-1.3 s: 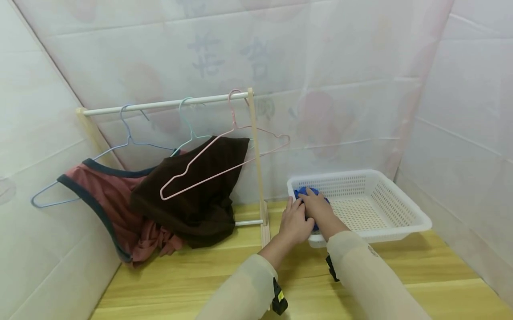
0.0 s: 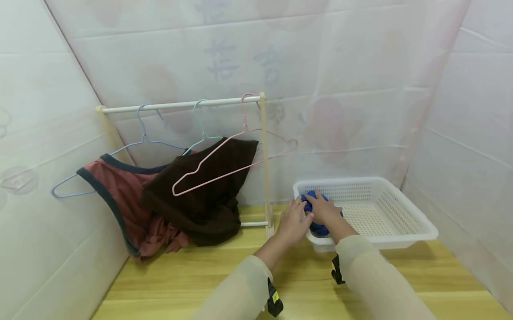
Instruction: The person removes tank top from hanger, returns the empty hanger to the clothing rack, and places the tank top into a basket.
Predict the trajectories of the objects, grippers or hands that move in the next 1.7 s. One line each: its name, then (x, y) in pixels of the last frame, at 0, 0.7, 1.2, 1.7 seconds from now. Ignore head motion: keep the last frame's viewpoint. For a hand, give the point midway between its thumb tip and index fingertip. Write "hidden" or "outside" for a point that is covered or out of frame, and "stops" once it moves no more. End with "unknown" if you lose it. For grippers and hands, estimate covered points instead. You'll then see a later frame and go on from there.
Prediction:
left hand: (315, 210) (276, 208) (239, 214) (236, 214)
right hand: (309, 205) (282, 168) (268, 157) (267, 159)

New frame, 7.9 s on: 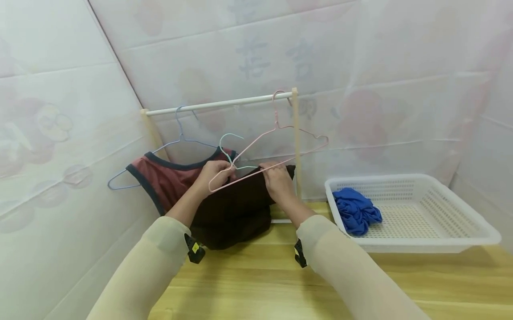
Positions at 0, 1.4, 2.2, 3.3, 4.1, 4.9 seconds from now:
mint green hanger: (236, 168) (229, 169) (224, 169) (219, 166) stops
left hand: (237, 173) (230, 172) (224, 173) (219, 169) (223, 171) (218, 172)
right hand: (263, 167) (267, 165) (275, 163) (284, 164) (279, 164) (289, 166)

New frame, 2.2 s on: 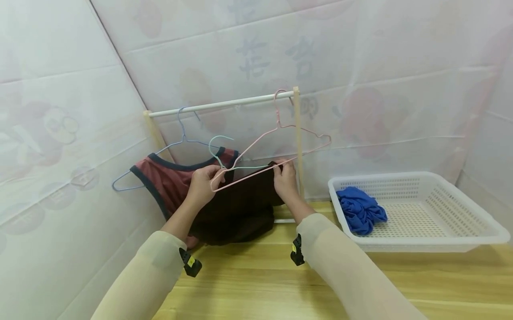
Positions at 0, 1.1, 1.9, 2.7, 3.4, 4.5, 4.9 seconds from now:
mint green hanger: (227, 170) (222, 166) (225, 169) (221, 170) (218, 169) (230, 162) (235, 159)
left hand: (227, 174) (221, 170) (225, 172) (220, 172) (218, 171) (228, 163) (234, 159)
right hand: (278, 163) (286, 164) (281, 163) (291, 166) (295, 173) (273, 177) (271, 188)

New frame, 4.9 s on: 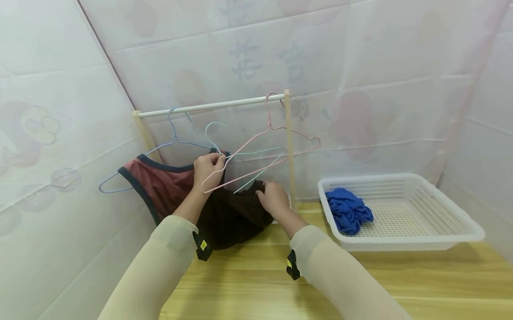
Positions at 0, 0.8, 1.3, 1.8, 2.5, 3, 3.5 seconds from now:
dark brown tank top: (234, 213) (233, 218) (234, 223) (233, 226) (236, 228) stops
mint green hanger: (227, 160) (229, 159) (232, 158) (231, 155) (231, 151) (229, 147) (228, 144)
left hand: (225, 160) (230, 156) (233, 156) (232, 156) (230, 150) (228, 146) (227, 143)
right hand: (262, 189) (226, 191) (221, 197) (220, 204) (223, 221) (224, 232) (233, 227)

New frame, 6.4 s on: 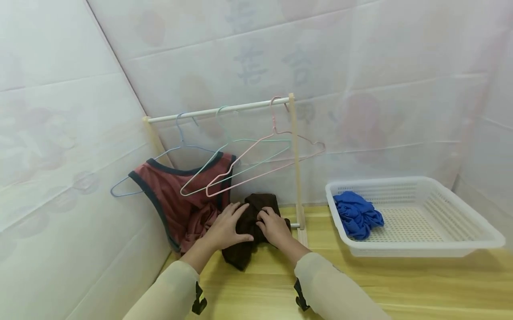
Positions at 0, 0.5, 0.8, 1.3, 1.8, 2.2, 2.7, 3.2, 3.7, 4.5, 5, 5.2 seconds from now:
dark brown tank top: (251, 227) (255, 226) (258, 227) (260, 224) (260, 220) (259, 214) (259, 211) (261, 204) (273, 215) (315, 208) (334, 202) (342, 201)
left hand: (252, 222) (259, 221) (262, 222) (260, 223) (264, 213) (265, 206) (257, 200) (250, 203) (274, 211) (311, 204) (334, 194) (343, 192)
right hand: (259, 225) (261, 221) (261, 226) (266, 221) (260, 221) (262, 209) (262, 201) (263, 200) (275, 218) (334, 195) (339, 201) (345, 200)

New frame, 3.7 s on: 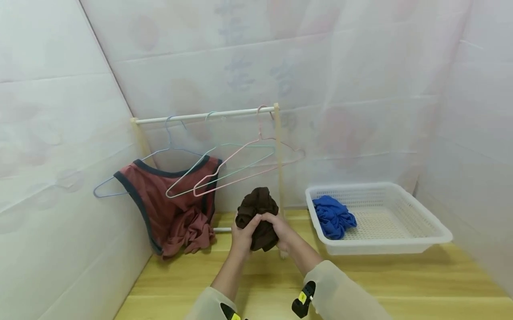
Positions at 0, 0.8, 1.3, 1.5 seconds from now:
dark brown tank top: (258, 216) (297, 208) (314, 202) (320, 202)
left hand: (258, 212) (293, 205) (314, 195) (321, 193)
right hand: (259, 218) (313, 196) (318, 201) (324, 201)

